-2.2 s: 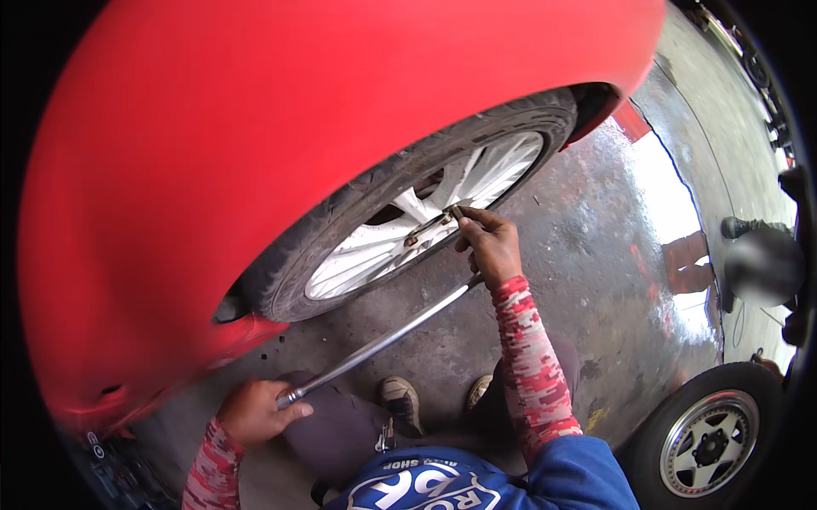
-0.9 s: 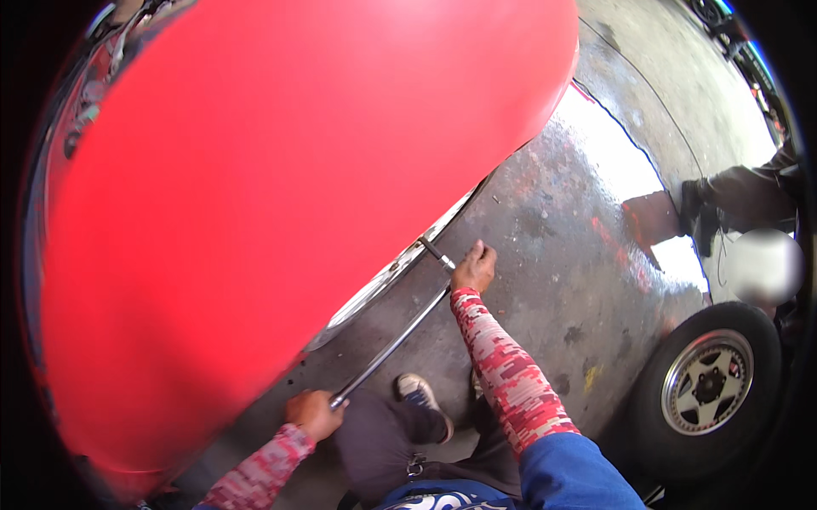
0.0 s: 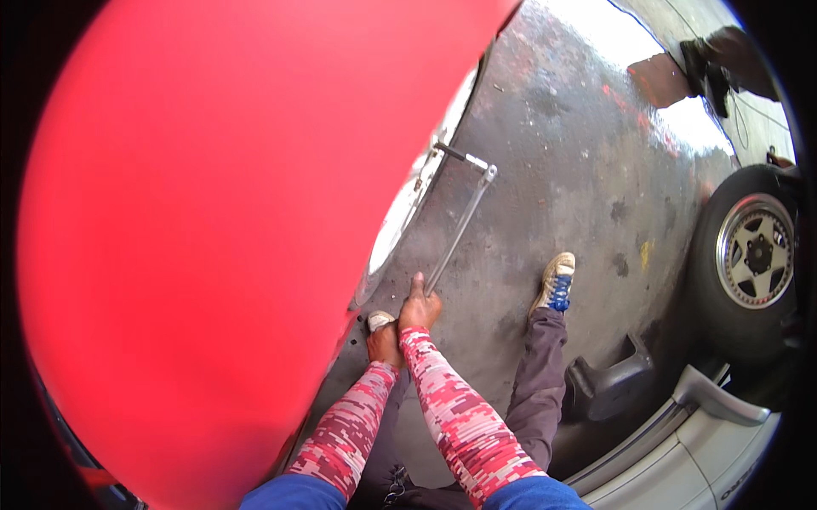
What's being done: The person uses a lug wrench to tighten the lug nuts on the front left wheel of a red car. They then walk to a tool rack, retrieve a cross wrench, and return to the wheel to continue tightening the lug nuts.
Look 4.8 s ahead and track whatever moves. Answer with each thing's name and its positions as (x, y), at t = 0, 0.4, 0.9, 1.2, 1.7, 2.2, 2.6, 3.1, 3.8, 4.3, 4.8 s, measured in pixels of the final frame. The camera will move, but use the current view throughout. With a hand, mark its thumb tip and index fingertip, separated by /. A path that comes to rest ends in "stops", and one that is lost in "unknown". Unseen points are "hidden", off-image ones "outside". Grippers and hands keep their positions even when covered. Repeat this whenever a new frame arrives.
long chrome lug wrench with socket: (460, 232) (457, 213) (448, 210) (458, 214) (456, 223) (487, 285) (458, 267) (466, 204) (460, 254) (461, 219) (467, 215)
left hand: (407, 329)/(400, 330) (414, 287)/(404, 287) (442, 249)/(429, 247) (443, 257)/(433, 254) (435, 261)/(433, 259) (464, 354)/(457, 349) (427, 399)/(411, 365) (747, 248)/(607, 202) (400, 446)/(382, 379) (404, 433)/(395, 410) (434, 303)/(413, 279)
right hand: (420, 273)/(408, 297) (423, 246)/(423, 263) (468, 173)/(491, 146) (466, 155)/(464, 151) (467, 162)/(467, 154) (501, 193)/(497, 193) (468, 150)/(461, 156) (455, 149)/(452, 162) (426, 261)/(421, 261) (437, 226)/(451, 230) (456, 142)/(458, 146)

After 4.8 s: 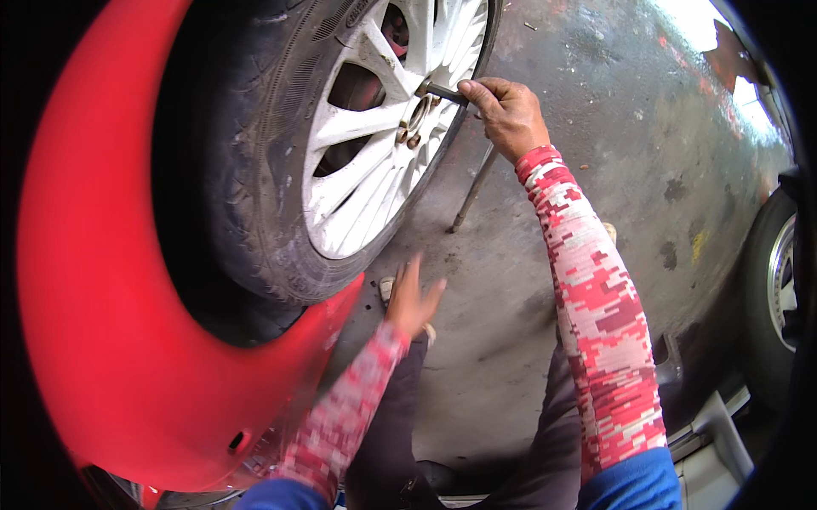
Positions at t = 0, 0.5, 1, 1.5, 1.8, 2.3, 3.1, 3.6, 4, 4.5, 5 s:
long chrome lug wrench with socket: (477, 182) (475, 177) (531, 229) (425, 267) (407, 261) (419, 259) (478, 191) (558, 378) outside hidden hidden
left hand: (441, 283)/(418, 253) (467, 208)/(460, 204) (493, 250)/(484, 243) (387, 382)/(398, 299) unknown
right hand: (460, 86)/(467, 92) (451, 102)/(459, 100) (575, 156)/(572, 165) (461, 99)/(465, 109) (452, 100)/(453, 116) (443, 94)/(449, 106) (458, 101)/(478, 110) (660, 410)/(653, 390) unknown

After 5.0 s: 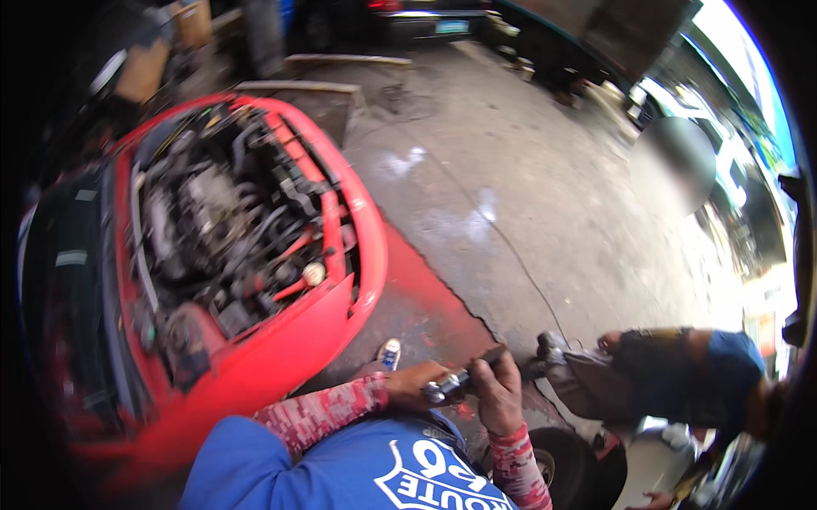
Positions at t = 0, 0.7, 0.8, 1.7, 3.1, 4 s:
long chrome lug wrench with socket: (440, 390) (492, 114) (493, 93) (449, 57) (392, 88) (349, 66)
left hand: (455, 401)/(451, 394) (500, 127)/(493, 131) (503, 106)/(496, 111) (458, 59)/(453, 62) (392, 86)/(396, 89) (348, 63)/(354, 67)
right hand: (479, 363)/(479, 362) (506, 97)/(503, 104) (508, 80)/(505, 88) (493, 163)/(491, 176) (426, 51)/(427, 56) (368, 31)/(370, 34)

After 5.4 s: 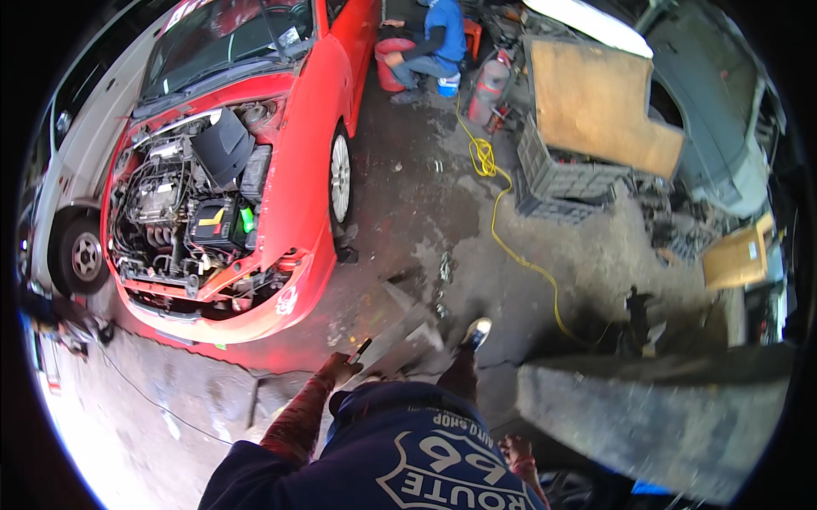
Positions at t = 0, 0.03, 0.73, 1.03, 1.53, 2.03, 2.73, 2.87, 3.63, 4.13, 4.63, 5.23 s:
long chrome lug wrench with socket: (351, 361) (359, 357) (457, 283) (437, 291) (421, 265) (429, 274) (411, 243) (413, 203) (415, 119) (382, 184) (360, 188) (356, 187)
left hand: (358, 366)/(348, 370) (367, 363)/(357, 367) (469, 277)/(460, 289) (448, 288)/(443, 303) (431, 258)/(430, 273) (423, 259)/(435, 272) (403, 234)/(423, 243) (408, 196)/(424, 205) (408, 111)/(393, 125) (379, 214)/(373, 220) (358, 191)/(352, 193) (354, 193)/(351, 191)
right hand: (504, 437)/(501, 437) (513, 432)/(510, 433) (585, 304)/(581, 308) (580, 280)/(574, 284) (574, 231)/(572, 237) (510, 158)/(510, 163) (516, 160)/(516, 162) (509, 159)/(507, 160) (403, 92)/(401, 95) (386, 144)/(387, 148) (359, 176)/(359, 178) (358, 176)/(357, 179)

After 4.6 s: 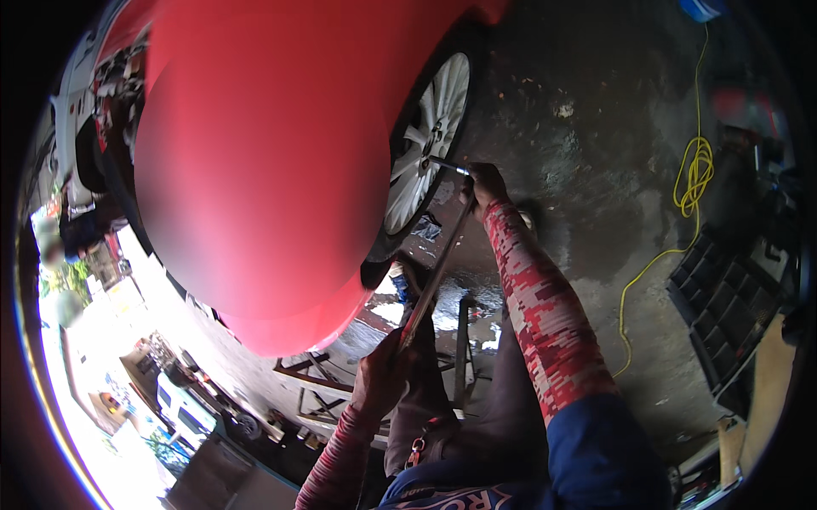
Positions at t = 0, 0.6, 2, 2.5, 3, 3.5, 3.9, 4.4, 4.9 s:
long chrome lug wrench with socket: (440, 265) (431, 269) (444, 236) (451, 226) (449, 225) (459, 213) (457, 217) (457, 212) (460, 203)
left hand: (409, 355)/(403, 333) (397, 369)/(398, 344) (418, 307)/(416, 299) (406, 293)/(419, 290) (412, 287)/(419, 282) (412, 272)/(424, 273) (438, 272)/(431, 273) (444, 246)/(440, 251) (461, 232)/(451, 232)
right hand: (470, 161)/(468, 167) (466, 164)/(462, 169) (430, 235)/(437, 229) (417, 256)/(411, 263) (419, 251)/(415, 264) (425, 242)/(423, 253) (445, 219)/(456, 216) (448, 149)/(456, 159) (445, 160)/(450, 157)

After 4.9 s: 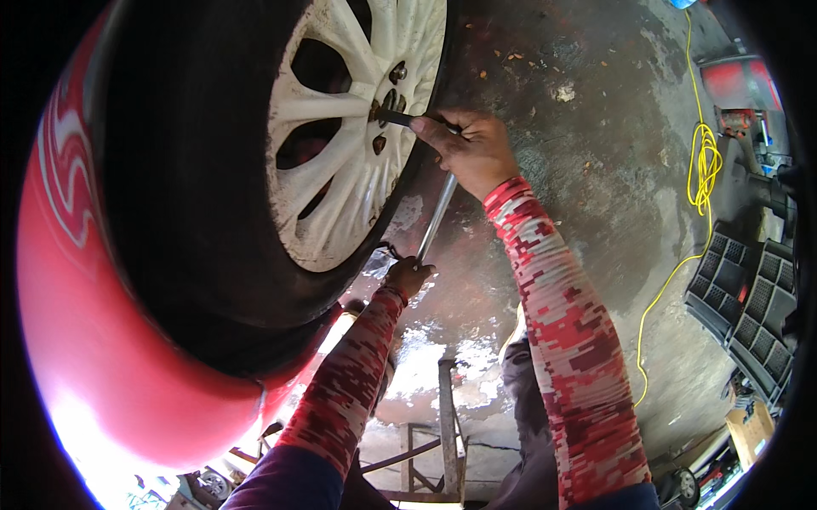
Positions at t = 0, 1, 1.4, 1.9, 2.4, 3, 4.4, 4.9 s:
long chrome lug wrench with socket: (435, 219) (440, 211) (441, 221) (425, 233) (396, 337) (303, 231) (425, 304) (456, 203)
left hand: (435, 267)/(420, 268) (435, 251)/(428, 257) (438, 265)/(429, 271) (403, 308)/(384, 309) (352, 495)/(313, 471) unknown
right hand: (413, 125)/(421, 127) (413, 131)/(415, 129) (413, 121)/(417, 127) (447, 106)/(447, 112) (423, 111)/(415, 116) (423, 109)/(400, 109) (426, 96)/(430, 98) (420, 111)/(417, 93)

